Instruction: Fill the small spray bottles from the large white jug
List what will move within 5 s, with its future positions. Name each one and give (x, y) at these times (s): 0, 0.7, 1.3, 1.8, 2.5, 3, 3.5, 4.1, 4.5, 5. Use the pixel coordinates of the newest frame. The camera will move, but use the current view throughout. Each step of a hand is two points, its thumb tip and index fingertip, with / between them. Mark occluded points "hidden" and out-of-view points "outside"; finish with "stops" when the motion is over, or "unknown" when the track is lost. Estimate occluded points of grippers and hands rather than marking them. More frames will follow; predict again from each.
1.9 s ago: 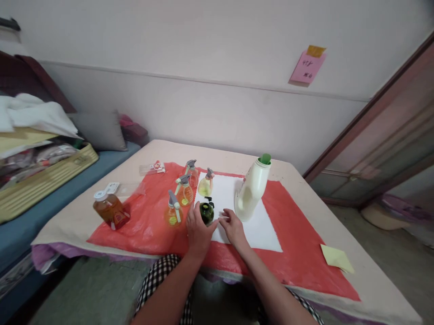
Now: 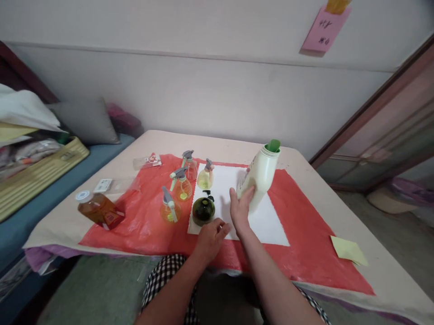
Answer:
large white detergent jug with green spout: (260, 178) (278, 184) (281, 194) (274, 196) (272, 198) (276, 197) stops
left hand: (230, 222)/(225, 235) (242, 237)/(233, 233) (259, 198)/(244, 190) (236, 192)/(232, 191) (226, 196)/(228, 195) stops
right hand: (233, 190)/(252, 188) (289, 175)/(286, 179) (271, 201)/(280, 182) (250, 204)/(265, 179) (245, 204)/(257, 179) stops

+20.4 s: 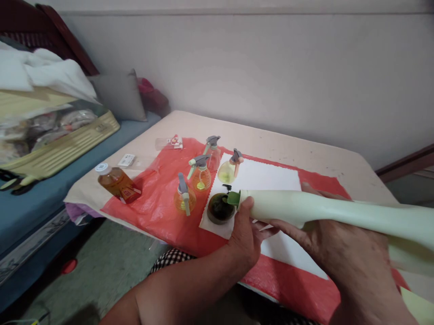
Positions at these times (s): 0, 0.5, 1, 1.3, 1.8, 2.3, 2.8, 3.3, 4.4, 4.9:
large white detergent jug with green spout: (334, 214) (334, 214) (334, 214) (334, 215) (334, 215) (334, 215) (334, 215) (334, 214) (327, 209) (297, 187)
left hand: (249, 197)/(261, 196) (249, 197)/(262, 197) (248, 197)/(261, 196) (249, 197)/(262, 196) (249, 197)/(262, 196) (249, 197)/(261, 196) (249, 197)/(260, 196) (248, 197)/(261, 196) (254, 196)/(256, 195) (310, 248)/(309, 231)
right hand: (274, 218)/(308, 188) (275, 218)/(311, 189) (274, 218)/(309, 188) (275, 218)/(311, 188) (275, 222)/(310, 188) (274, 221)/(310, 188) (273, 222)/(310, 187) (275, 221)/(309, 188) (286, 211)/(304, 205) unknown

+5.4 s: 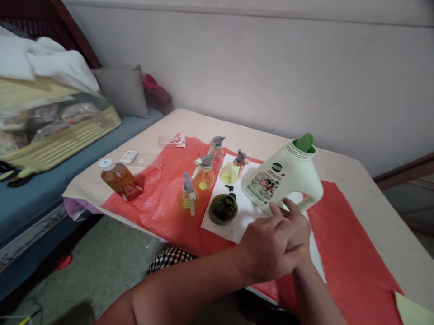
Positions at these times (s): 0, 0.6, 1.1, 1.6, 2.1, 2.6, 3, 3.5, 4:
dark green round bottle: (223, 209) (231, 205) (233, 193) (256, 213) (259, 211) (273, 215) (278, 217) (281, 218) (284, 221)
black pump head with tube: (231, 190) (231, 190) (245, 201) (325, 202) (277, 204) (310, 213) (313, 209) (324, 206) (347, 213)
left hand: (306, 246)/(307, 237) (233, 218)/(231, 196) (236, 200)/(229, 177) (257, 226)/(254, 194) (260, 223)/(256, 204) (270, 224)/(271, 200) (275, 228)/(274, 200) (278, 230)/(277, 200) (285, 234)/(281, 201)
right hand: (274, 207)/(276, 204) (234, 206)/(228, 194) (239, 208)/(241, 204) (295, 206)/(317, 197) (262, 213)/(261, 198) (277, 207)/(280, 201) (283, 211)/(287, 200) (291, 215)/(288, 196) (302, 219)/(293, 203)

